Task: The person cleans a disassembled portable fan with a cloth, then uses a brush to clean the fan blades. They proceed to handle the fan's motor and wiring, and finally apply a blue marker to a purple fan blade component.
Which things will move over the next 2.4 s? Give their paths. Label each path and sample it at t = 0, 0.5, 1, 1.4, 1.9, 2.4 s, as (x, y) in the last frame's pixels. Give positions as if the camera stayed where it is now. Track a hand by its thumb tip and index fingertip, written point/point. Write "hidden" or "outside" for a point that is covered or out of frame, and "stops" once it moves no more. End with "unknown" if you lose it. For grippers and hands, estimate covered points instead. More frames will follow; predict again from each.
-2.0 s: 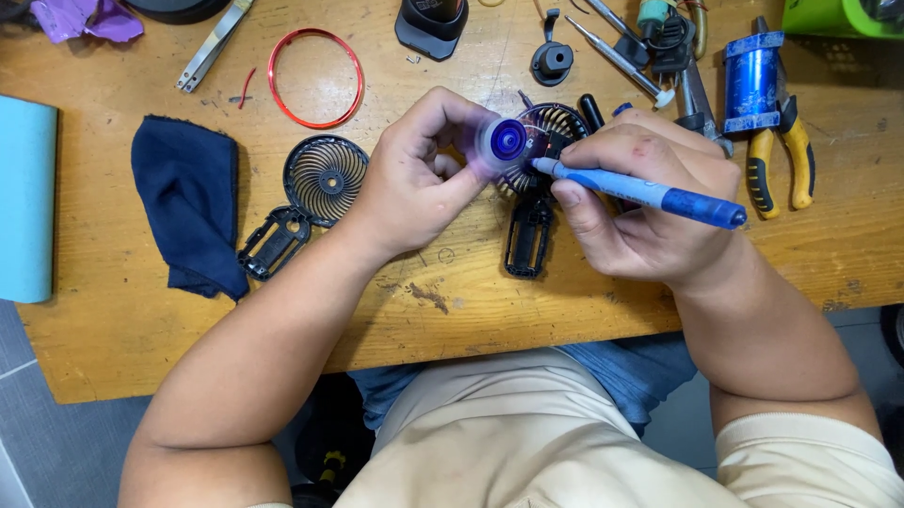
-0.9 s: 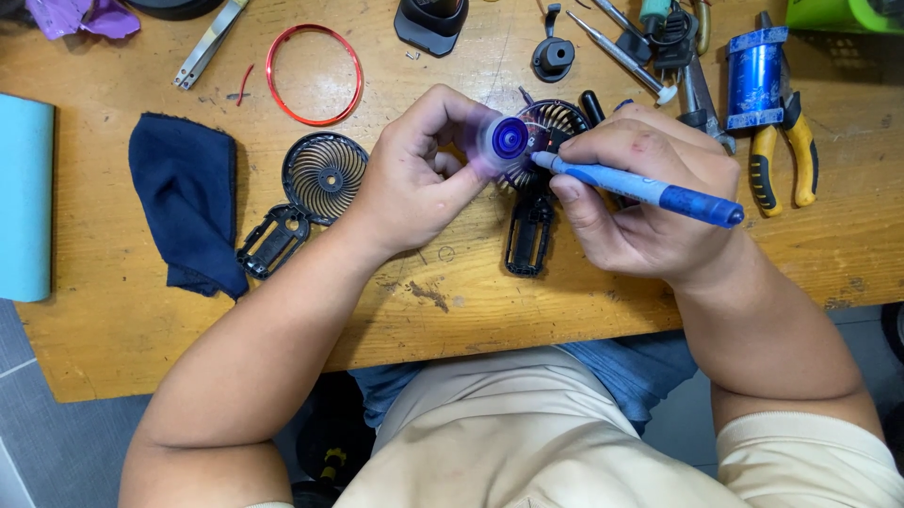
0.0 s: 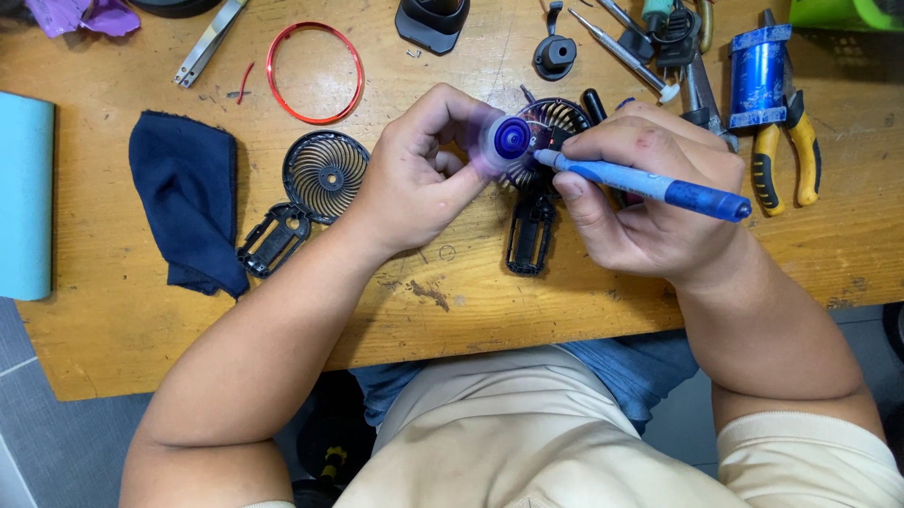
blue marker pen: (643, 182) (643, 180) (643, 181) (643, 182) (643, 182) (722, 159)
right hand: (557, 173)/(565, 149) (558, 171)/(566, 147) (559, 172)/(567, 146) (559, 174)/(568, 148) (561, 172)/(569, 146) (621, 135)/(641, 102)

